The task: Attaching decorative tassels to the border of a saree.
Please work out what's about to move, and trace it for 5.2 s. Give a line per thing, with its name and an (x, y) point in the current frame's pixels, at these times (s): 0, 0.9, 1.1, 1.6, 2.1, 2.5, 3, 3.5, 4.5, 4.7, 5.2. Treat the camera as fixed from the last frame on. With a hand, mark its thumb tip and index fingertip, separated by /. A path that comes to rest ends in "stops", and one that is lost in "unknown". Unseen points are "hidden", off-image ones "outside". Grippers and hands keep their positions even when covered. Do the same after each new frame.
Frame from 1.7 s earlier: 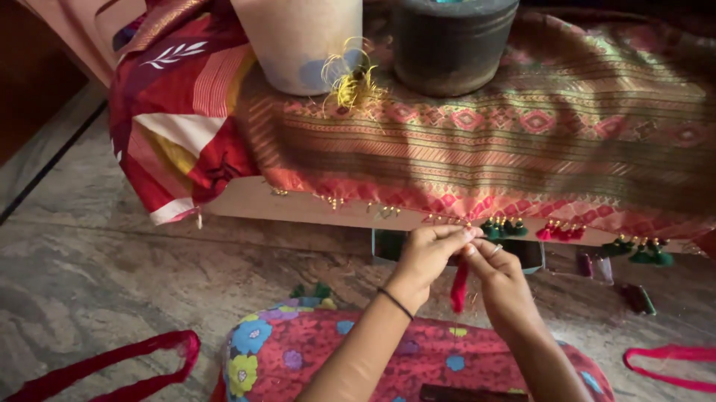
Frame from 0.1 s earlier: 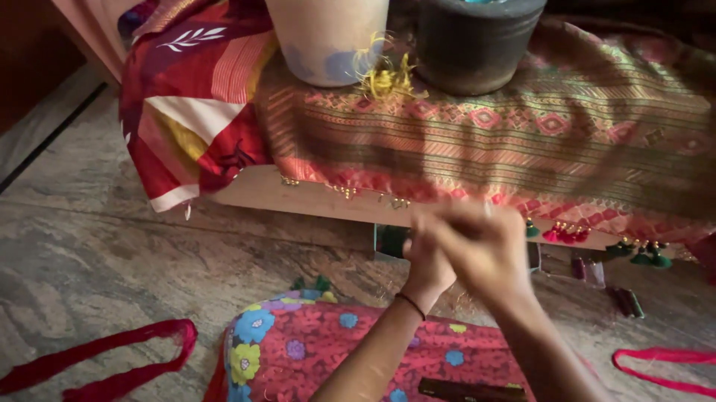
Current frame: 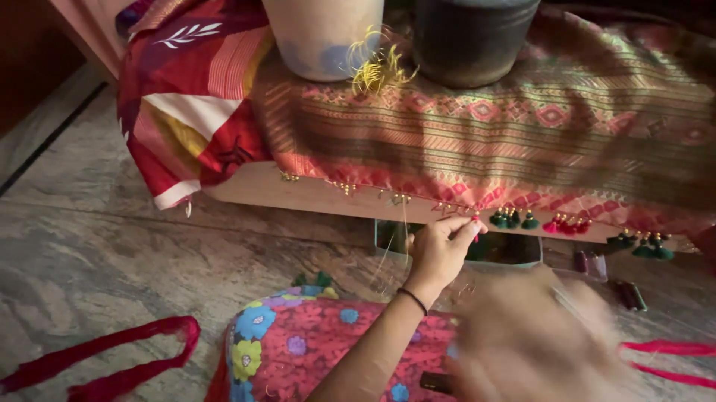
red silk thread bundle: (475, 229) (480, 236) (479, 230) (478, 235) (466, 247) (467, 229) (460, 227) (452, 244) (460, 225) (450, 237) (455, 234)
thin gold thread: (394, 243) hidden hidden hidden (481, 222) (477, 222) (471, 223) (465, 223) (475, 232) hidden hidden
left hand: (475, 225)/(480, 228) (484, 220)/(487, 228) (481, 217)/(483, 223) (479, 221)/(483, 224) (471, 223)/(481, 226) (470, 229)/(473, 234) (460, 231)/(461, 226) (450, 221)/(454, 225) (461, 230)/(464, 232) (461, 230)/(459, 230) (462, 229)/(459, 221)
right hand: (477, 323)/(471, 322) outside (658, 351)/(622, 348) (582, 296)/(571, 299) (490, 221)/(493, 218) (490, 204)/(470, 186) (472, 204)/(458, 189) (490, 236)/(481, 225) (497, 243)/(488, 232) (477, 222)/(461, 210) (447, 214)/(438, 203)

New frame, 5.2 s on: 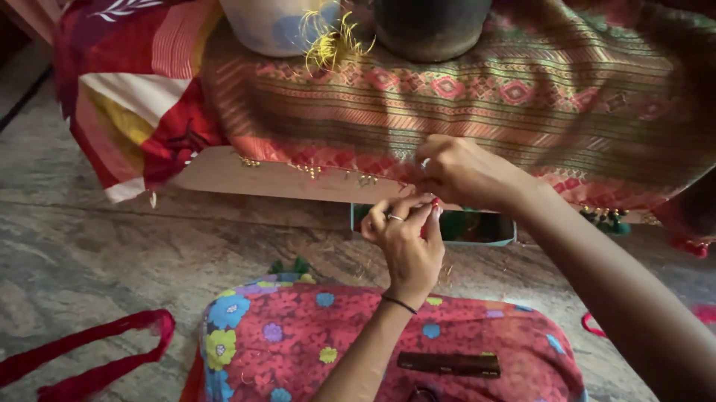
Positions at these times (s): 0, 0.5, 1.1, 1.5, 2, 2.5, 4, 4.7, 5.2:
red silk thread bundle: (432, 216) (437, 211) (443, 237) (445, 221) (442, 200) (439, 229) (448, 228) (444, 232) (449, 217)
left hand: (438, 210)/(435, 202) (430, 206)/(433, 206) (443, 203)/(439, 209) (444, 202)/(439, 209) (453, 219)/(455, 201) (440, 193)/(438, 190) (435, 190)/(431, 191) (457, 194)/(454, 192) (443, 187)/(440, 186)
right hand: (423, 195)/(413, 184) (446, 216)/(444, 204) (470, 214)/(460, 201) (460, 198)/(450, 195) (453, 194)/(447, 194) (450, 208)/(454, 204) (469, 205)/(468, 203) (469, 207)/(469, 203) (459, 188)/(471, 180)

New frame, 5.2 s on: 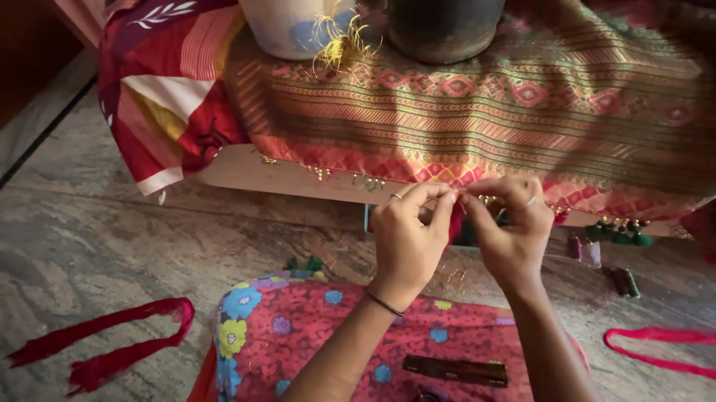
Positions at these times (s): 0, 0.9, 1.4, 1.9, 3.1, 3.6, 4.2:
thin gold thread: (460, 197) (447, 192) (445, 190) hidden (458, 196) (449, 200) (470, 195)
left hand: (450, 193)/(447, 192) (434, 193)/(436, 191) (436, 189)/(438, 186) (448, 199)/(445, 194) (451, 197)/(451, 196) (437, 190)/(459, 197) (464, 190)/(452, 213)
right hand: (466, 195)/(478, 188) (465, 206)/(464, 198) (454, 196)/(464, 164) (463, 198)/(462, 187) (471, 208)/(473, 205) (487, 193)/(489, 189) (484, 192)/(480, 191)

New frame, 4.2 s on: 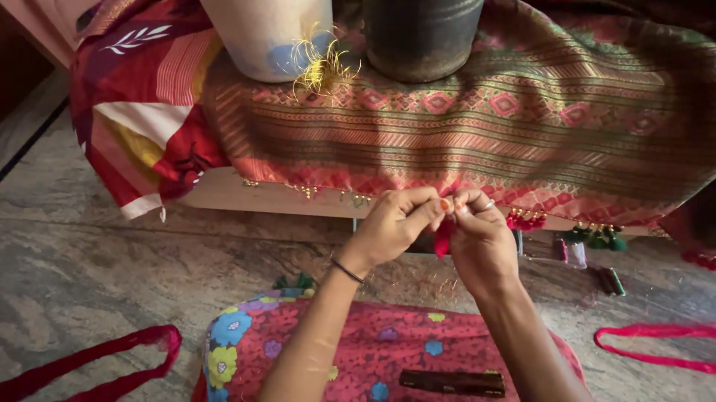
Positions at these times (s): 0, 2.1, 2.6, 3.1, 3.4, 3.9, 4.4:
red silk thread bundle: (444, 236) (413, 214) (419, 234) (417, 240) (409, 240) (419, 225) (423, 235)
black-handled scissors: hidden hidden (506, 318) (486, 305) (481, 306) (522, 286) (534, 272)
thin gold thread: (450, 208) (414, 211) (419, 208) (412, 210) (412, 211) hidden hidden
left hand: (443, 204)/(433, 226) (408, 214)/(409, 218) (406, 212)/(410, 214) (402, 214)/(404, 219) (405, 217)/(406, 221) (422, 197)/(412, 184) (421, 206)/(431, 212)

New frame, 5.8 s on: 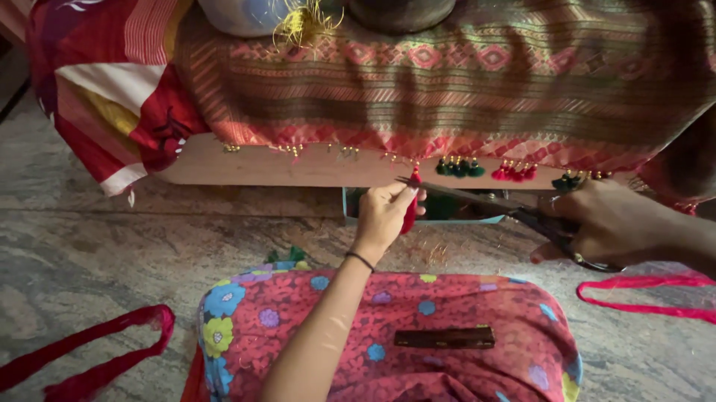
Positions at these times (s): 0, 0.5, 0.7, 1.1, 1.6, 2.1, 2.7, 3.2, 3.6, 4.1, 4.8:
red silk thread bundle: (409, 212) (395, 212) (406, 211) (418, 232) (468, 255) (468, 255) (468, 255) (468, 255) (468, 255) (468, 255) (467, 265)
black-handled scissors: (520, 212) (477, 381) hidden hidden hidden hidden hidden hidden hidden hidden hidden
dark brown comb: (444, 337) (444, 337) (444, 337) (444, 337) (446, 321) (440, 304) (435, 305) (435, 304) (433, 304) (427, 307) (426, 315)
left hand: (413, 189)/(420, 197) (392, 187)/(403, 189) (400, 189)/(411, 191) (396, 202)/(407, 203) (381, 191)/(374, 194) (424, 151)/(426, 138) (418, 145)/(424, 145) (420, 146)/(417, 136) (410, 142)/(413, 137) (405, 147)/(409, 141) (402, 148)/(405, 143)
right hand: (537, 261)/(547, 227) (551, 381)/(539, 368) (485, 392)/(477, 377) (437, 259)/(439, 265) (502, 310)/(500, 287) (503, 286)/(495, 280) (490, 284)/(483, 278) (485, 284)/(478, 279) (480, 283)/(473, 282) (466, 279)/(460, 275) (490, 275)/(484, 271)

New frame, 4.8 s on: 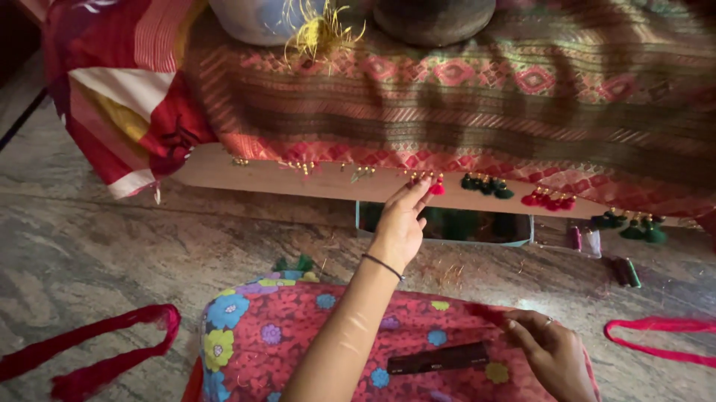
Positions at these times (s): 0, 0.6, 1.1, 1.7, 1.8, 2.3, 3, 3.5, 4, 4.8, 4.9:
red silk thread bundle: (488, 314) (483, 311) (477, 321) (470, 320) (469, 317) (465, 303) (440, 232) (436, 228) (441, 234) (437, 227) (434, 226)
left hand: (424, 185)/(428, 179) (420, 192)/(429, 188) (432, 200)/(432, 193) (430, 184)/(434, 186) (434, 184)/(438, 187) (425, 193)/(428, 192) (423, 208)/(423, 207) stops
right hand: (513, 325)/(506, 319) (499, 326)/(498, 319) (489, 321)/(487, 311) (487, 326)/(483, 318) (485, 327)/(483, 316) (476, 300)/(473, 291) (443, 208)/(438, 197) stops

